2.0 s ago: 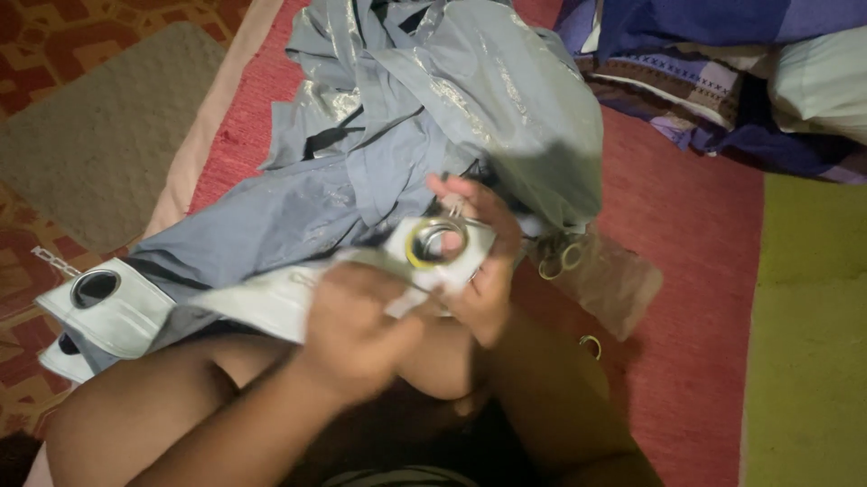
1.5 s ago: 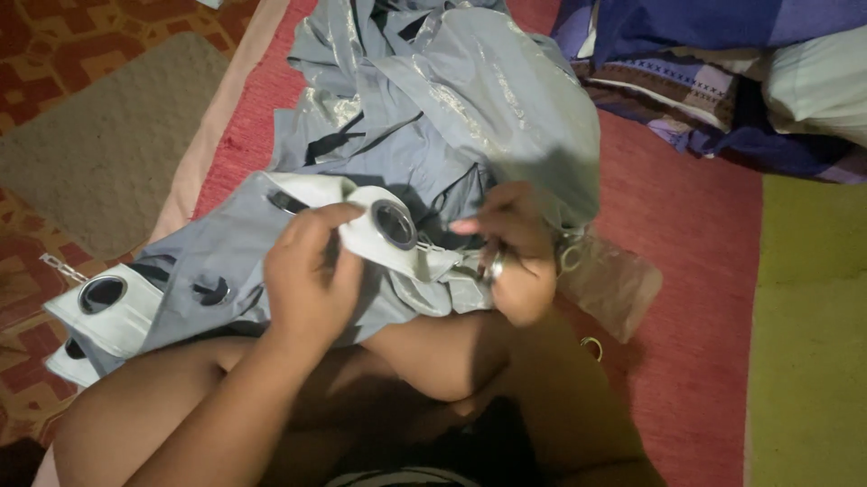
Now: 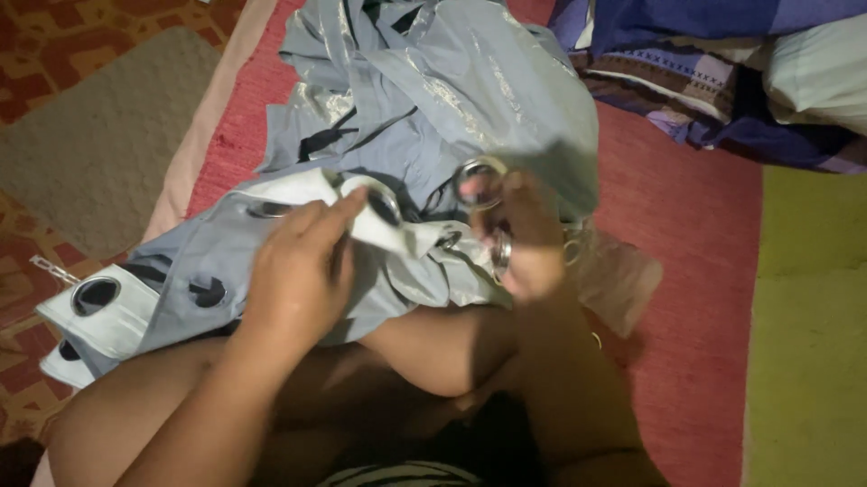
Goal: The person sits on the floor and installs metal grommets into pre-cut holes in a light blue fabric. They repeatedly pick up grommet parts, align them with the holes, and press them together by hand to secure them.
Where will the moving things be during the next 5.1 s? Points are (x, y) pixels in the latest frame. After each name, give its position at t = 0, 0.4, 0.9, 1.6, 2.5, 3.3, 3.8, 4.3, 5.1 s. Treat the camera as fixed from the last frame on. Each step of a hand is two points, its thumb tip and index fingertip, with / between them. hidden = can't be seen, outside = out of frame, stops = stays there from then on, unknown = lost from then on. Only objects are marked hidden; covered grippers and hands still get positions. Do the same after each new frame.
metal grommet ring: (480, 184) (419, 244) (383, 247) (395, 246) (547, 175) (491, 200) (491, 200) hidden hidden
metal grommet ring: (503, 253) hidden hidden hidden (571, 240) (405, 251) (397, 263) (391, 263) (398, 257)
left hand: (351, 247)/(365, 201) (348, 209)/(359, 212) (377, 245)/(379, 227) (381, 260)/(381, 243) (335, 268)/(332, 253) (369, 242)/(380, 218) (379, 253)/(387, 230) (366, 230)/(368, 221) (384, 259)/(378, 237)
right hand: (525, 174)/(501, 186) (421, 280)/(424, 205) (386, 287)/(389, 214) (414, 250)/(414, 242) (557, 184)/(552, 167) (402, 235)/(403, 218) (422, 241)/(415, 201) (401, 270)/(403, 235) (409, 252)/(416, 232)

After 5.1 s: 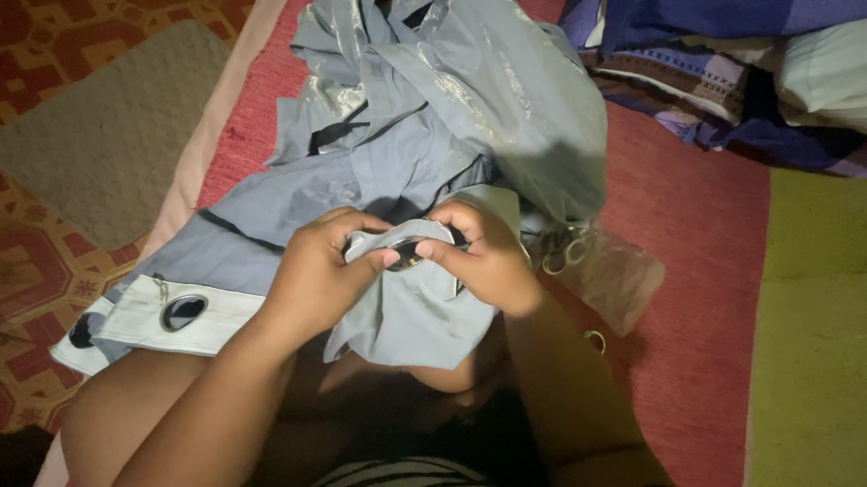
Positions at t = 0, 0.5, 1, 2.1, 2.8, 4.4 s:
light blue curtain fabric: (393, 176) (394, 176) (397, 176) (399, 169) (441, 174) (433, 177)
metal grommet ring: (405, 254) (406, 254) (406, 253) (418, 222) (526, 209) (526, 209)
left hand: (394, 255)/(388, 233) (403, 269)/(400, 243) (403, 267)/(403, 247) (392, 244)/(375, 182) (335, 209)/(319, 196) (312, 242)/(296, 232)
right hand: (417, 248)/(425, 229) (415, 265)/(417, 244) (421, 257)/(419, 238) (435, 224)/(452, 216) (710, 305)/(708, 292) (659, 338)/(660, 339)

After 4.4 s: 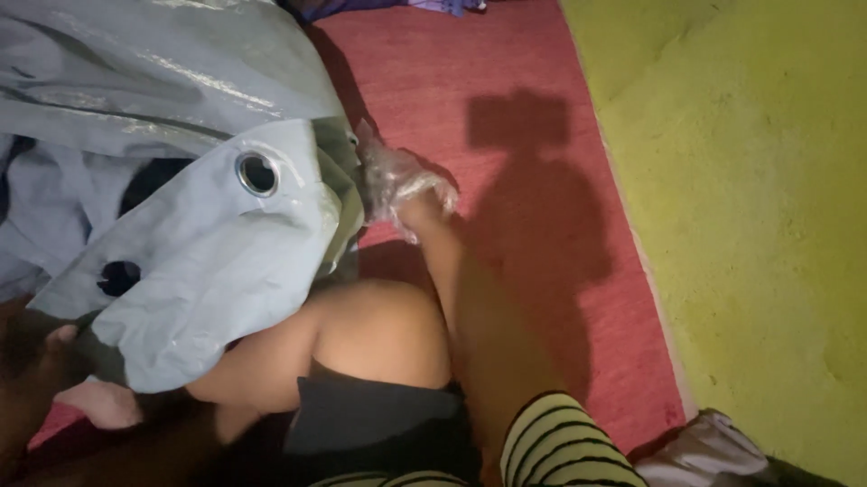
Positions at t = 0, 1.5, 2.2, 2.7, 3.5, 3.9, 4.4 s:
light blue curtain fabric: (176, 176) (4, 238) outside outside outside outside outside
clear plastic bag: (402, 183) (401, 214) stops
left hand: (62, 327)/(35, 328) outside outside outside outside outside outside
right hand: (463, 209)/(470, 208) (63, 331)/(50, 305) (3, 332)/(2, 314) (55, 323)/(56, 312) (28, 338)/(42, 306) outside (145, 191)/(156, 180)

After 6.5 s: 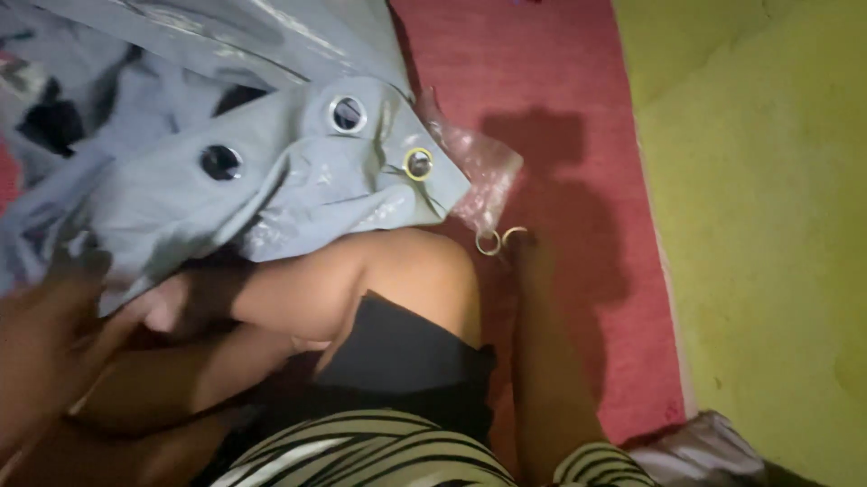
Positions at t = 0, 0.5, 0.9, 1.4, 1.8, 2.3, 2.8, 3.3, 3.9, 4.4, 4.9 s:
light blue curtain fabric: (230, 135) (203, 123) (175, 131) (165, 144) (162, 146) (149, 151) (155, 144) (167, 144) (161, 141) (162, 139) (202, 132)
metal grommet ring: (516, 242) (269, 121) (176, 228) (185, 239) (190, 241) (190, 250) (210, 237) (208, 223) (209, 221) (210, 218) (408, 81)
left hand: (154, 285)/(132, 254) (188, 176)/(174, 166) (141, 219)/(159, 215) (159, 239)/(149, 229) (162, 246)/(139, 239) (164, 256)/(150, 242) (178, 253)/(164, 228) (168, 235)/(146, 242) (178, 242)/(154, 221) (176, 238)/(145, 216) (107, 267)/(102, 242)
right hand: (523, 148)/(528, 134) (288, 120)/(287, 103) (194, 213)/(204, 203) (215, 242)/(206, 215) (214, 239)/(228, 226) (211, 245)/(220, 226) (222, 230)/(235, 216) (218, 242)/(240, 231) (213, 245)/(229, 226) (208, 235)/(238, 222) (384, 133)/(388, 133)

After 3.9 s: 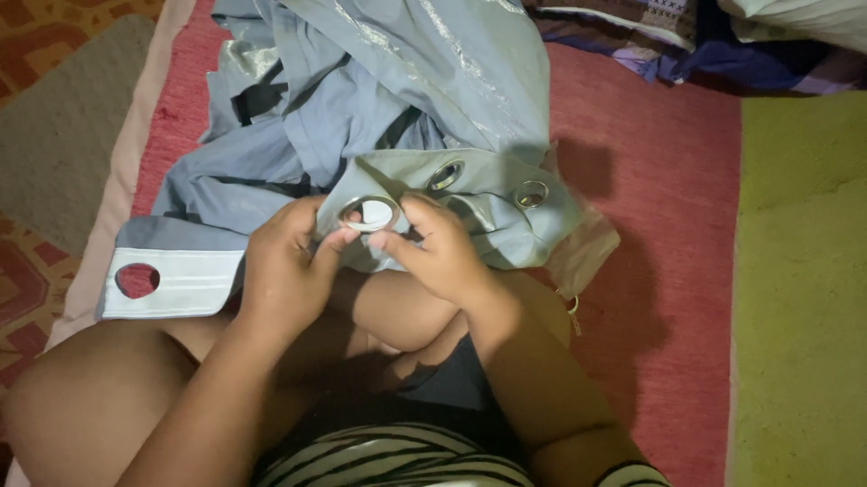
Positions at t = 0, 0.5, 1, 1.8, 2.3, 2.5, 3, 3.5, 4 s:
light blue curtain fabric: (368, 142) (368, 140) (388, 139) (375, 171) (387, 168) (388, 171) (351, 149) (342, 146) (359, 161)
metal grommet ring: (367, 215) (364, 212) (572, 141) (476, 158) (476, 158) (476, 158) hidden hidden hidden
metal grommet ring with plastic tab: (569, 302) (569, 302) (569, 302) (569, 302) (637, 283) (616, 213) (293, 225) (313, 220) (314, 260)
left hand: (352, 230)/(342, 207) (349, 225)/(335, 200) (274, 230)/(276, 208) (292, 226)/(297, 203) (335, 222)/(312, 194) (327, 230)/(318, 217) (324, 318)/(328, 286) (277, 278)/(268, 268) (270, 258)/(270, 243)
right hand: (373, 239)/(387, 226) (370, 230)/(394, 224) (536, 180)/(537, 180) (633, 263)/(637, 255) (619, 281)/(639, 270) (599, 235)/(612, 193) (297, 208)/(275, 199) (330, 220)/(304, 205) (329, 245)/(316, 230)

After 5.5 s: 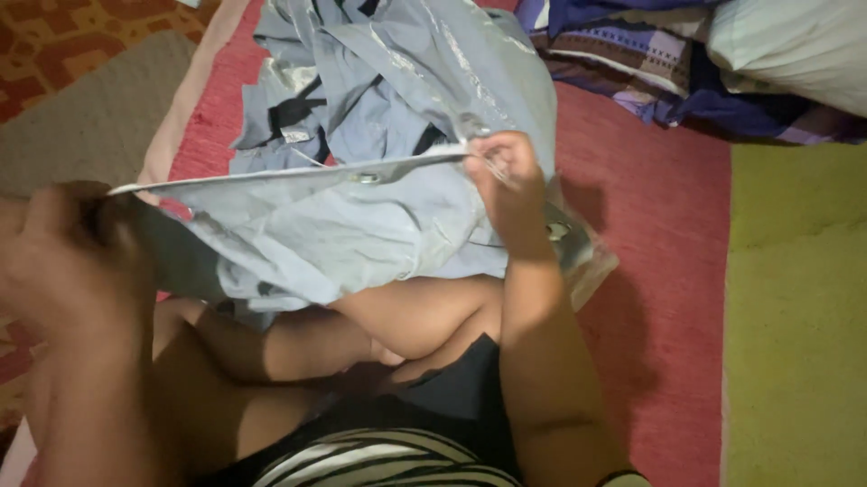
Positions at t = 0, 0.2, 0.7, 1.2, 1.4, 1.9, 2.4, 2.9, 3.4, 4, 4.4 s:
light blue curtain fabric: (386, 169) (375, 170) (377, 153) (385, 158) (388, 153) (385, 155) (384, 154) (386, 152) (381, 152) (384, 168) (384, 171)
metal grommet ring with plastic tab: (490, 160) (510, 153) (533, 159) (391, 252) (353, 233) (342, 246) (342, 243) (318, 254) (383, 238) (349, 261) (347, 275)
left hand: (107, 213)/(110, 205) (93, 196)/(103, 211) (127, 205)/(68, 205) (284, 252)/(234, 228) (313, 266)/(274, 210) (289, 261)/(259, 205) (294, 262)/(261, 203) (278, 256)/(245, 202) (268, 268)/(254, 202) (272, 268)/(272, 255) (214, 246)/(230, 249)
right hand: (471, 167)/(483, 152) (503, 177)/(520, 160) (529, 197)/(551, 161) (395, 226)/(386, 216) (374, 229)/(370, 206) (357, 236)/(355, 217) (367, 238)/(364, 217) (350, 271)/(344, 261) (389, 227)/(390, 211) (351, 243)/(338, 230) (366, 259)/(321, 256)

